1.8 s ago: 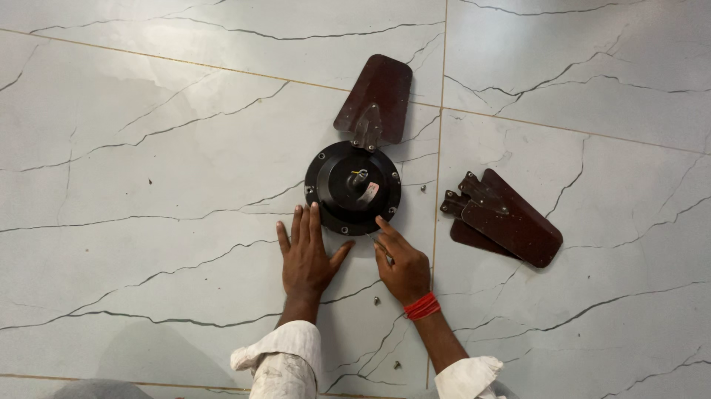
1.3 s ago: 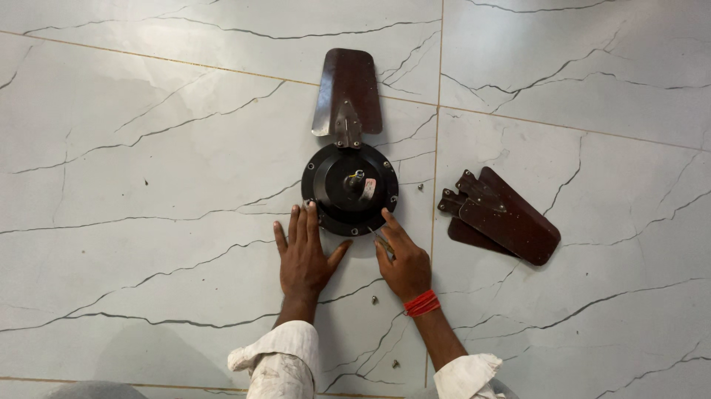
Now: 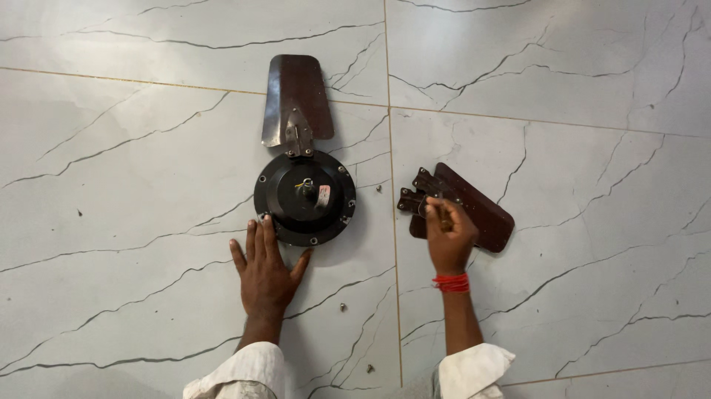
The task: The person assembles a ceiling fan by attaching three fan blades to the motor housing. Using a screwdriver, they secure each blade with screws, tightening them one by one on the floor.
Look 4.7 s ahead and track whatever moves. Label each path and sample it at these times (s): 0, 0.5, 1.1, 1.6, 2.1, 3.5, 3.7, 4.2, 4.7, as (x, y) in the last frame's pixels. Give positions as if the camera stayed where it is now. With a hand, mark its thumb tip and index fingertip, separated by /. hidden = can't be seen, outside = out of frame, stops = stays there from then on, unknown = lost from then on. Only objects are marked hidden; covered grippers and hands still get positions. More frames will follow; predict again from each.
dark brown fan blade: (475, 208) (478, 207) (479, 207) (472, 223) (447, 237) (403, 248) stops
yellow-handled screwdriver: (442, 216) (446, 186) (439, 185) (439, 190) (414, 212) (361, 228) (362, 226) (371, 222) (370, 220)
right hand: (430, 206)/(433, 199) (428, 189)/(444, 166) (430, 186)/(437, 175) (428, 192)/(439, 181) (402, 217)/(413, 205) (352, 238)/(365, 224) (352, 238)/(364, 223) (351, 235)/(369, 211) (353, 229)/(368, 205)

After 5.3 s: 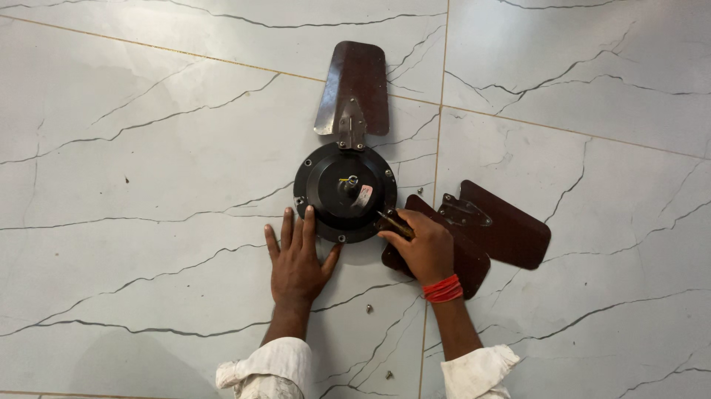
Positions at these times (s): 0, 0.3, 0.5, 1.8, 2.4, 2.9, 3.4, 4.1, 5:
right hand: (380, 232)/(398, 210) (380, 233)/(398, 212) (380, 233)/(399, 212) (391, 217)/(396, 211) (390, 218)/(393, 216) (397, 218)/(397, 211) (391, 215)/(397, 214) (398, 215)/(398, 213) (390, 211)/(392, 208)

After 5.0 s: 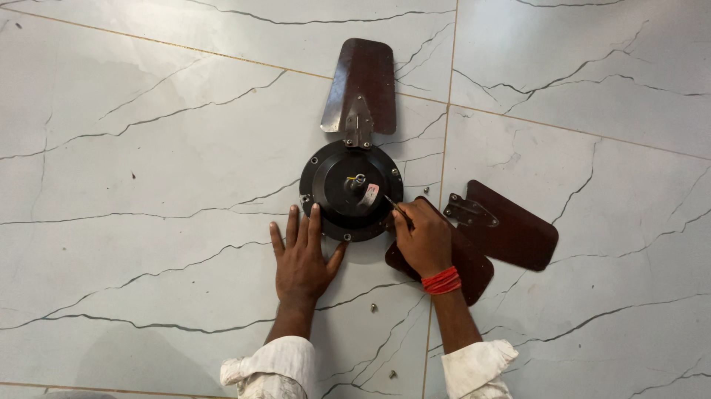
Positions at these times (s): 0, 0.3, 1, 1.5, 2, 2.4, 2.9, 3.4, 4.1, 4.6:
yellow-handled screwdriver: (403, 214) (403, 212) (408, 213) (407, 212) (406, 212) (409, 213) (416, 215) stops

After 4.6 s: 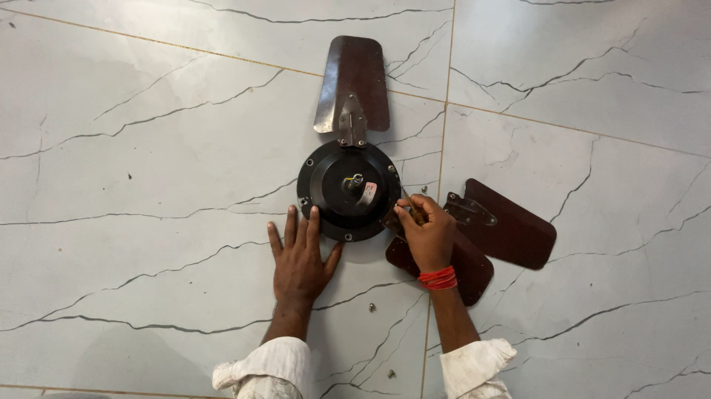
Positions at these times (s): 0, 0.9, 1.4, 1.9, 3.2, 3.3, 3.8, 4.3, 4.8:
yellow-handled screwdriver: (414, 209) (408, 221) (374, 312) (369, 299) (382, 293) (377, 293) (380, 313) stops
small metal screw: (372, 307) (372, 307) (372, 307) (372, 307) (372, 307) (372, 307) (350, 298) (363, 270) (390, 218)
right hand: (398, 207)/(406, 199) (390, 223)/(400, 217) (367, 318)/(372, 313) (366, 299)/(363, 298) (370, 290)/(372, 275) (369, 292)/(371, 276) (358, 295)/(357, 294) (374, 269)/(375, 268) (404, 219)/(410, 214)

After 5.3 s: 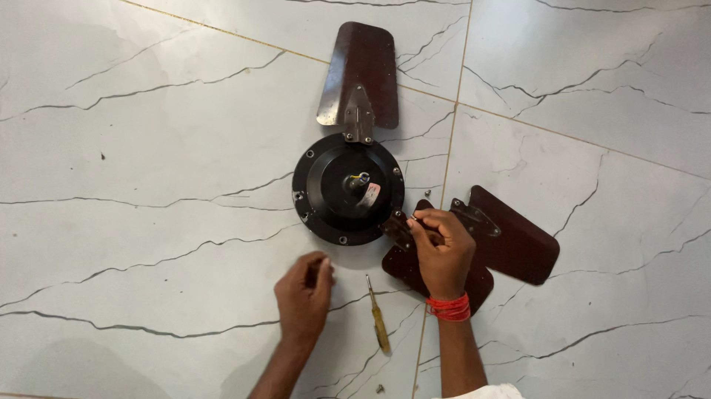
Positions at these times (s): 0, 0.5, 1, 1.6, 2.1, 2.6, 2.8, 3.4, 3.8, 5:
small metal screw: (412, 218) (409, 212) (407, 214) (407, 215) (387, 217) (384, 220) (385, 220) (396, 213) (391, 214) (382, 217)
left hand: (329, 260)/(327, 253) (382, 266)/(375, 250) (385, 259)/(388, 258) (384, 254)/(388, 254) stops
right hand: (411, 220)/(417, 219) (409, 214)/(416, 213) (406, 217)/(413, 214) (407, 217)/(413, 214) (390, 221)/(395, 220) (384, 222)/(392, 223) (386, 222)/(394, 225) (398, 218)/(400, 216) (393, 219)/(398, 219) (383, 218)/(391, 217)

